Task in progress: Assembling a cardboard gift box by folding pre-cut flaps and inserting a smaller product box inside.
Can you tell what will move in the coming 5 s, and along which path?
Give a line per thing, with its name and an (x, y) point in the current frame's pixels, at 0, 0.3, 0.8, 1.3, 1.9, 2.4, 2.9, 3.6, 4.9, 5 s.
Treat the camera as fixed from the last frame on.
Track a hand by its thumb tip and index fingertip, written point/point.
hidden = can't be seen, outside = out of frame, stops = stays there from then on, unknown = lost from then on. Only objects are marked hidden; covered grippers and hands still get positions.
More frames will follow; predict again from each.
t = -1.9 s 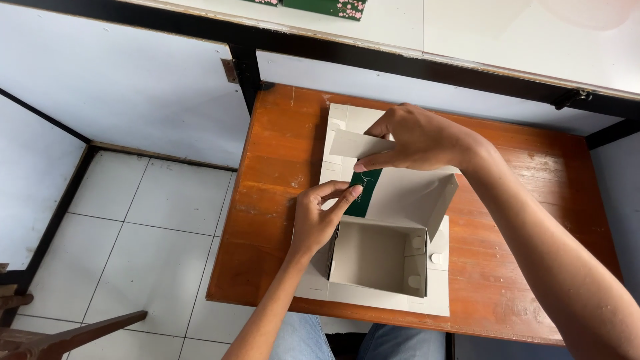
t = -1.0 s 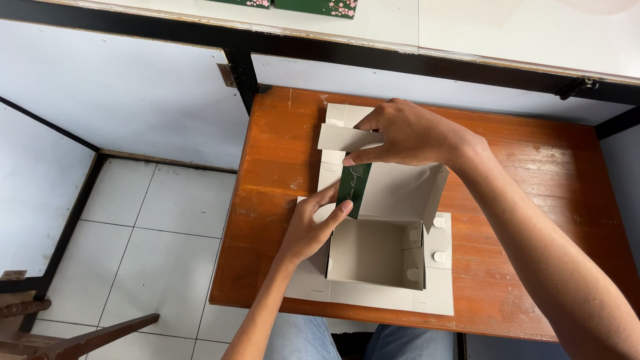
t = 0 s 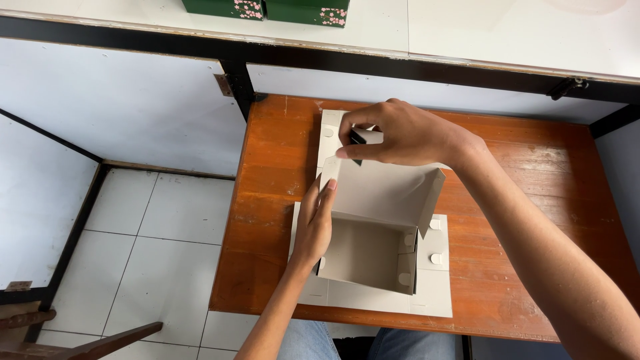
green cardboard gift box with hinged lid: (374, 220) (375, 220) (380, 222) (382, 219) (385, 215) (395, 219) (398, 216) (401, 217) (401, 221) (402, 223)
left hand: (335, 181)/(335, 157) (337, 180)/(334, 157) (343, 162)/(342, 158) (339, 157)/(341, 155) (344, 161)/(341, 155) (345, 161)/(341, 157) (357, 166)/(350, 155) (384, 162)/(378, 139) (385, 190)/(385, 168) (392, 195)/(388, 177)
right hand: (337, 156)/(345, 156) (349, 151)/(350, 149) (348, 153)/(354, 153) (345, 144)/(345, 130) (475, 162)/(449, 160) (475, 166)/(439, 153) (433, 154)/(441, 165) (446, 155)/(443, 164) (468, 200)/(457, 196) (467, 202)/(459, 196)

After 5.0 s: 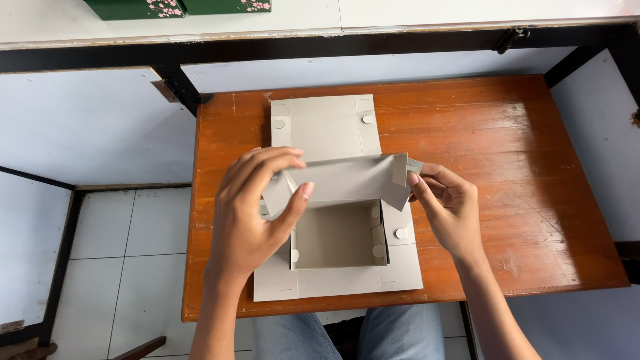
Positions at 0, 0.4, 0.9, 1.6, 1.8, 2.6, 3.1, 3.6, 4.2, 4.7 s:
green cardboard gift box with hinged lid: (338, 208) (340, 205) (344, 209) (344, 216) (344, 215) (341, 211) (343, 206) (344, 211) (341, 216) (320, 215)
left hand: (310, 184)/(305, 166) (390, 205)/(382, 189) (404, 206)/(402, 208) (401, 218)/(397, 223) (398, 216)/(395, 221) (398, 217)/(398, 220) (376, 229)/(392, 204) (300, 214)/(280, 184) (280, 221)/(278, 192) (267, 216)/(273, 205)
right hand: (408, 175)/(400, 169) (411, 187)/(413, 200) (415, 205)/(411, 194) (410, 209)/(406, 204) (408, 209)/(406, 205) (408, 214)/(405, 214) (400, 208)/(409, 204) (403, 205)/(405, 206) (297, 227)/(315, 220) (305, 211)/(300, 209)

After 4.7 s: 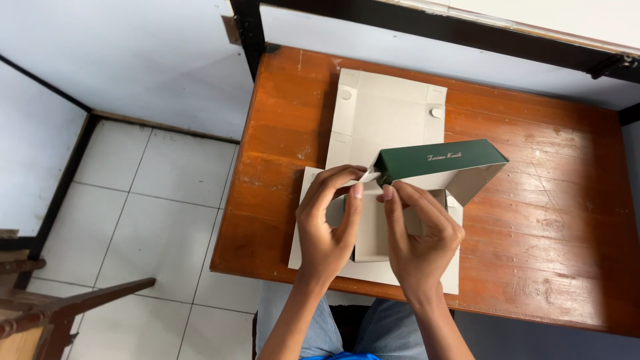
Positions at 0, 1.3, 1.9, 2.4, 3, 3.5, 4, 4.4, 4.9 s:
green cardboard gift box with hinged lid: (412, 195) (394, 191) (394, 191) (395, 191) (399, 194) (403, 197) (404, 200) (420, 203) (422, 202)
left hand: (357, 183)/(364, 173) (349, 184)/(349, 177) (353, 183)/(351, 176) (352, 184)/(350, 175) (354, 188)/(355, 180) (371, 193)/(359, 192) (367, 189)/(367, 194) (380, 184)/(371, 185) (363, 173)/(377, 155)
right hand: (390, 188)/(385, 185) (378, 192)/(382, 188) (384, 193)/(380, 190) (381, 194)/(383, 191) (389, 197)/(393, 195) (400, 190)/(399, 201) (426, 218)/(427, 219) (494, 193)/(488, 188) (496, 186)/(496, 195)

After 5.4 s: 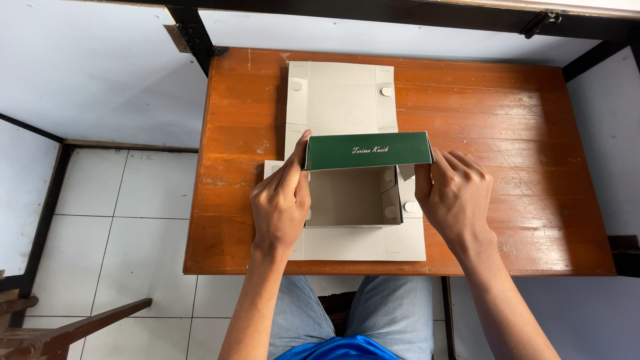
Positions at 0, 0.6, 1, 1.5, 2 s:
green cardboard gift box with hinged lid: (360, 176) (361, 198) (352, 201) (348, 201) (343, 200)
left hand: (301, 161)/(309, 139) (308, 209)/(314, 174) (311, 234)/(309, 200) (305, 240)/(302, 200) (307, 219)/(284, 176)
right hand: (431, 154)/(431, 186) (413, 206)/(412, 167) (391, 246)/(394, 204) (391, 238)/(389, 208) (390, 234)/(383, 209)

